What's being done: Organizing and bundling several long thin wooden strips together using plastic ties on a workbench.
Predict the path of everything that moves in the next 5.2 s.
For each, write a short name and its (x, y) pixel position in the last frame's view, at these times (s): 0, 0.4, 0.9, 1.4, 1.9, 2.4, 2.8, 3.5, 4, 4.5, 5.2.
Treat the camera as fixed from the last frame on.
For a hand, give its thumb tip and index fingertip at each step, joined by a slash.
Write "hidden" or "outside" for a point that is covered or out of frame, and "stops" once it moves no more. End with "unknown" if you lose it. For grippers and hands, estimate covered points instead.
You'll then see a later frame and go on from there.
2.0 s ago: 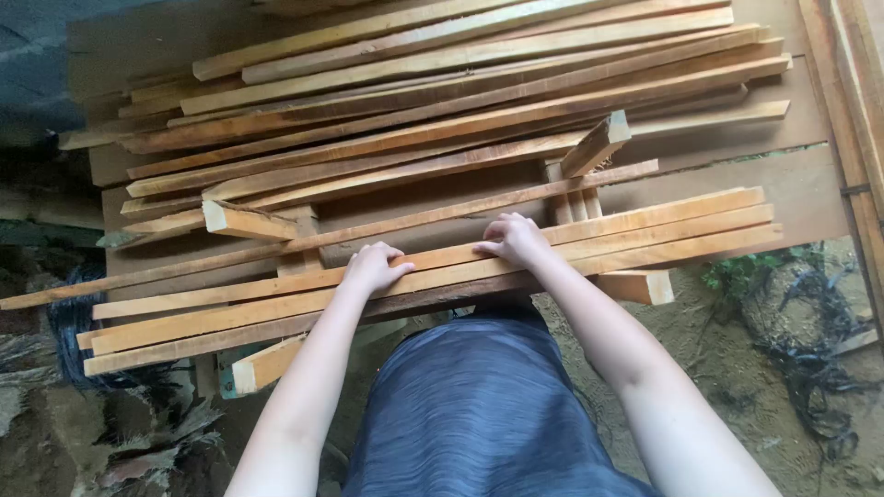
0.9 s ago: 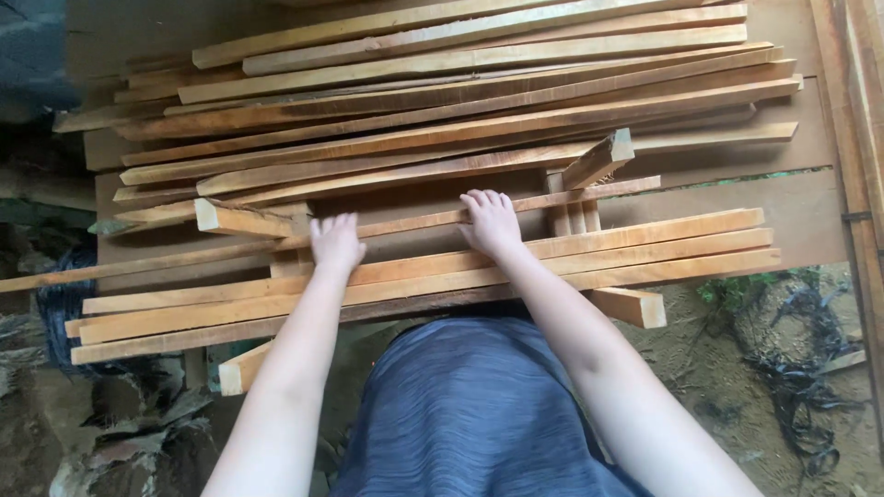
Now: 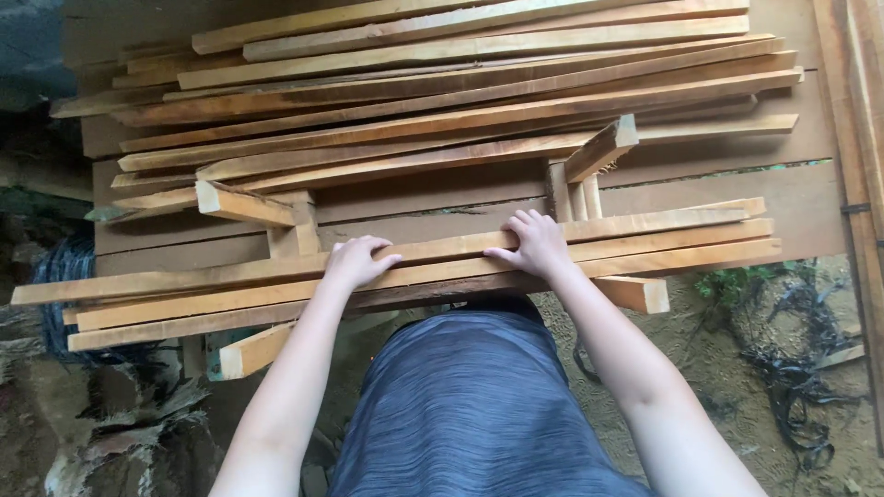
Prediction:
long thin wooden strip: (384, 255) (388, 256) (414, 258) (420, 256) (425, 254) (419, 253) (413, 242) (404, 221) (412, 217) (404, 222) (395, 223)
bundle of long wooden strips: (428, 275) (428, 275) (428, 275) (431, 272) (434, 273) (427, 273) (422, 269) (414, 244) (420, 238) (414, 242) (406, 242)
left hand: (395, 259)/(391, 248) (400, 273)/(392, 248) (404, 278)/(393, 252) (402, 307)/(395, 241) (402, 304)/(397, 245) (402, 304)/(395, 245) (401, 285)/(394, 309) (371, 229)/(396, 251) (347, 234)/(363, 255) (338, 237)/(356, 255) (338, 235)/(356, 256)
right hand: (488, 251)/(506, 230) (449, 262)/(459, 239) (476, 257)/(487, 241) (475, 273)/(491, 241) (454, 267)/(483, 247) (455, 267)/(480, 244) (453, 258)/(470, 243) (445, 235)/(462, 218) (503, 247)/(503, 267) (550, 210)/(536, 216) (449, 224)/(455, 199)

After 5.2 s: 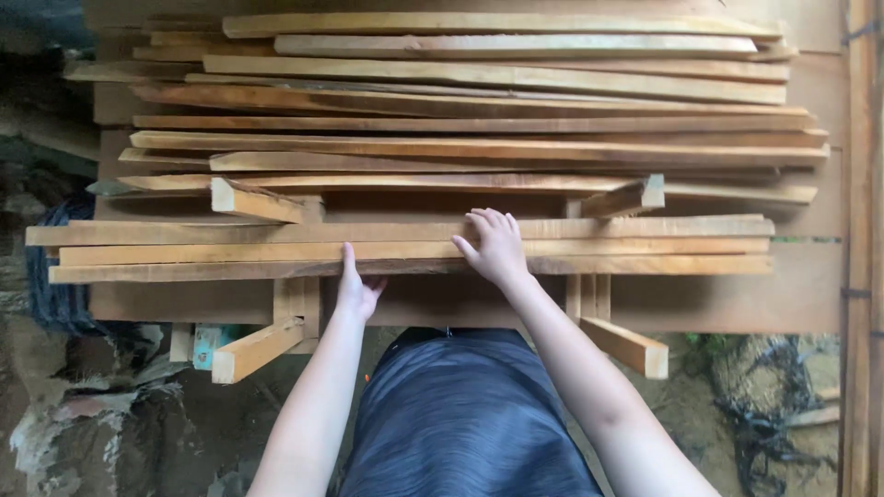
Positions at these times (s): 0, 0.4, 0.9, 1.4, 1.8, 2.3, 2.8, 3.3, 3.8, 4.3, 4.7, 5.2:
bundle of long wooden strips: (410, 250) (400, 252) (362, 263) (340, 264) (345, 263) (339, 262) (334, 261) (326, 262) (338, 258) (350, 261) (359, 261) (348, 263)
left hand: (344, 235)/(358, 256) (347, 277)/(356, 288) (201, 356)/(220, 350) (193, 273)/(236, 265) (186, 280)/(234, 267) (169, 306)/(211, 278) (145, 298)/(195, 279) (117, 293)/(173, 283) (166, 253)/(189, 288) (181, 234)/(186, 248) (168, 233)/(178, 246) (156, 237)/(166, 251)
right hand: (456, 240)/(465, 217) (420, 238)/(426, 223) (234, 286)/(229, 247) (156, 239)/(227, 235) (159, 231)/(228, 232) (131, 235)/(205, 230) (131, 237)/(202, 239) (171, 231)/(219, 230) (198, 237)/(240, 228) (197, 242)/(243, 226) (231, 236)/(268, 225) (226, 237)/(242, 226)

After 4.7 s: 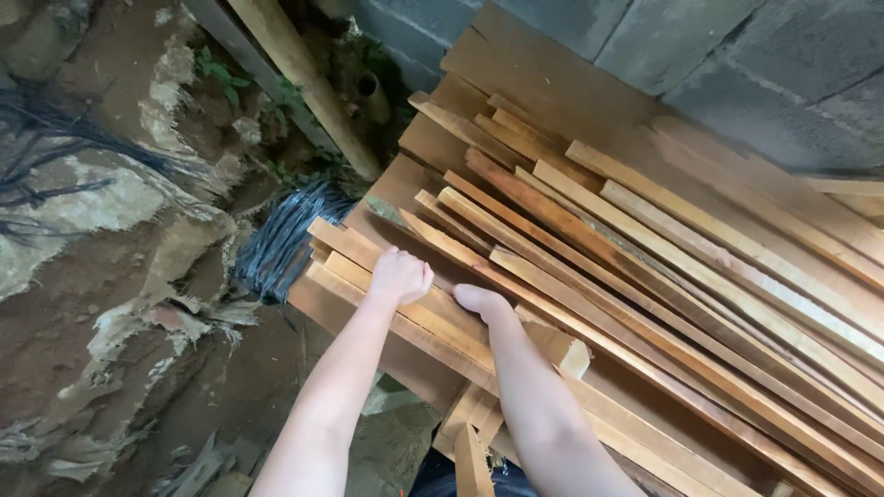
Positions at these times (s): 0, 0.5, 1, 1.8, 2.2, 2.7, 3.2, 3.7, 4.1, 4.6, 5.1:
bundle of long wooden strips: (559, 398) (560, 400) (558, 394) (558, 386) (604, 443) (600, 434) (600, 425) (610, 428) stops
left hand: (425, 268)/(414, 276) (425, 272)/(411, 280) (421, 260)/(414, 262) (397, 291)/(405, 297) (441, 342)/(430, 322) (595, 470)/(642, 418) (582, 444)/(636, 410) stops
right hand: (444, 285)/(464, 286) (447, 288)/(451, 278) (440, 277)/(446, 285) (416, 293)/(435, 285) (519, 429)/(514, 419) outside/(682, 494) (726, 492)/(679, 481) outside/(690, 488) outside/(684, 489) outside/(687, 496) outside

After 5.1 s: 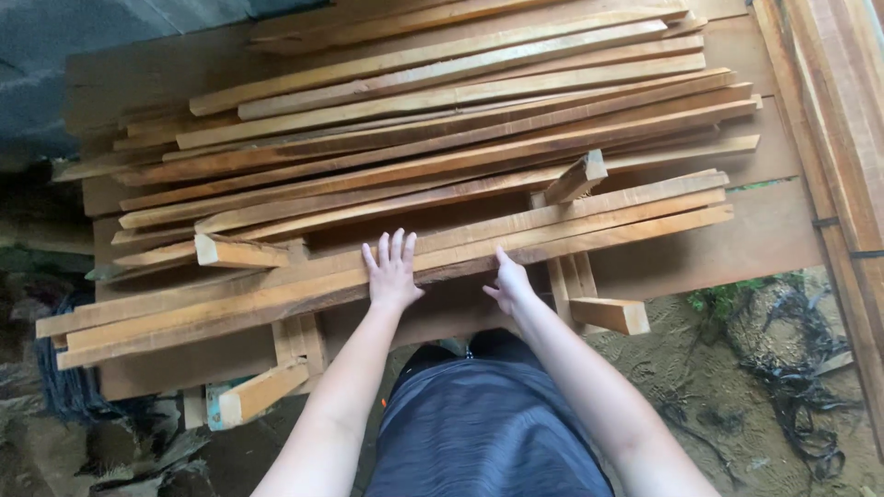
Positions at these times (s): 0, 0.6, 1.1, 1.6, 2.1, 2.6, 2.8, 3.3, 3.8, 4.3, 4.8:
bundle of long wooden strips: (407, 266) (442, 263) (443, 239) (465, 245) (474, 239) (479, 246) (480, 253) (405, 281) (381, 284) (386, 280) (394, 279)
left hand: (416, 294)/(410, 236) (601, 249)/(602, 222) (602, 249)/(603, 184) (606, 248)/(603, 183) (613, 244)/(608, 180) (641, 234)/(616, 181) (624, 227)/(623, 205) (439, 298)/(392, 240) (390, 309)/(379, 248) (387, 314)/(371, 260) (383, 313)/(379, 261)
right hand: (498, 242)/(509, 262) (692, 197)/(716, 185) (658, 183)/(658, 175) (713, 155)/(670, 164) (702, 160)/(674, 164) (694, 161)/(696, 151) (681, 180)/(678, 176) (514, 234)/(512, 218) (428, 301)/(412, 238) (429, 305)/(413, 241) (436, 299)/(414, 247)

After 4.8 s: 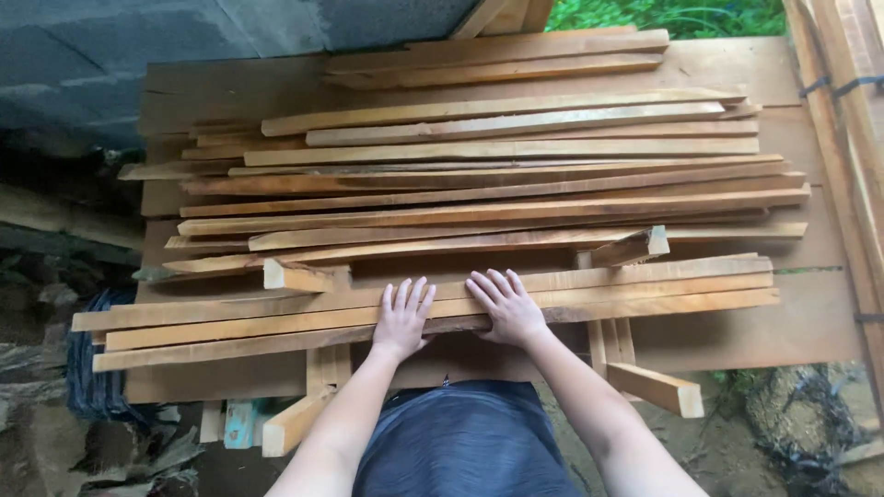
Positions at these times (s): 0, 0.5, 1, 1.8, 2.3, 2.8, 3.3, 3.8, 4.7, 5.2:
left hand: (422, 338)/(431, 288) (441, 342)/(429, 280) (450, 323)/(425, 293) (376, 328)/(376, 315) (303, 367)/(287, 337) (300, 371)/(283, 342) (281, 375)/(256, 354) (229, 377)/(207, 352) (138, 391)/(126, 364) (140, 382)/(127, 367)
right hand: (481, 334)/(469, 281) (460, 324)/(471, 276) (450, 317)/(480, 297) (370, 345)/(367, 328) (321, 353)/(326, 326) (318, 353)/(326, 322) (282, 369)/(276, 338) (232, 362)/(229, 335) (116, 390)/(125, 370) (152, 361)/(170, 344)

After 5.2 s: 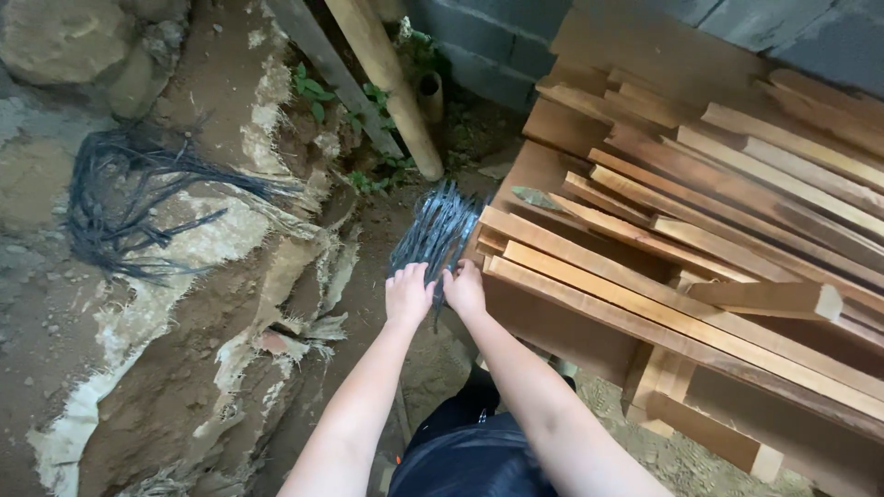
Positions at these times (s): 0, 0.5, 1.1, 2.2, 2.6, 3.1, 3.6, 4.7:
black plastic tie strip: hidden hidden (436, 271) (573, 344) (591, 355) (599, 334) (590, 333) (577, 336)
left hand: (432, 286)/(426, 266) (429, 269)/(427, 265) (433, 272)/(432, 266) (493, 304)/(485, 304) (529, 326)/(523, 327) (546, 323)/(563, 315) (545, 323)/(547, 324) (545, 354)/(543, 355)
right hand: (444, 273)/(459, 265) (441, 268)/(451, 267) (440, 259)/(452, 255) (608, 255)/(600, 245) (597, 272)/(595, 282) (587, 268)/(592, 285) (581, 274)/(582, 287) (616, 313)/(612, 308)

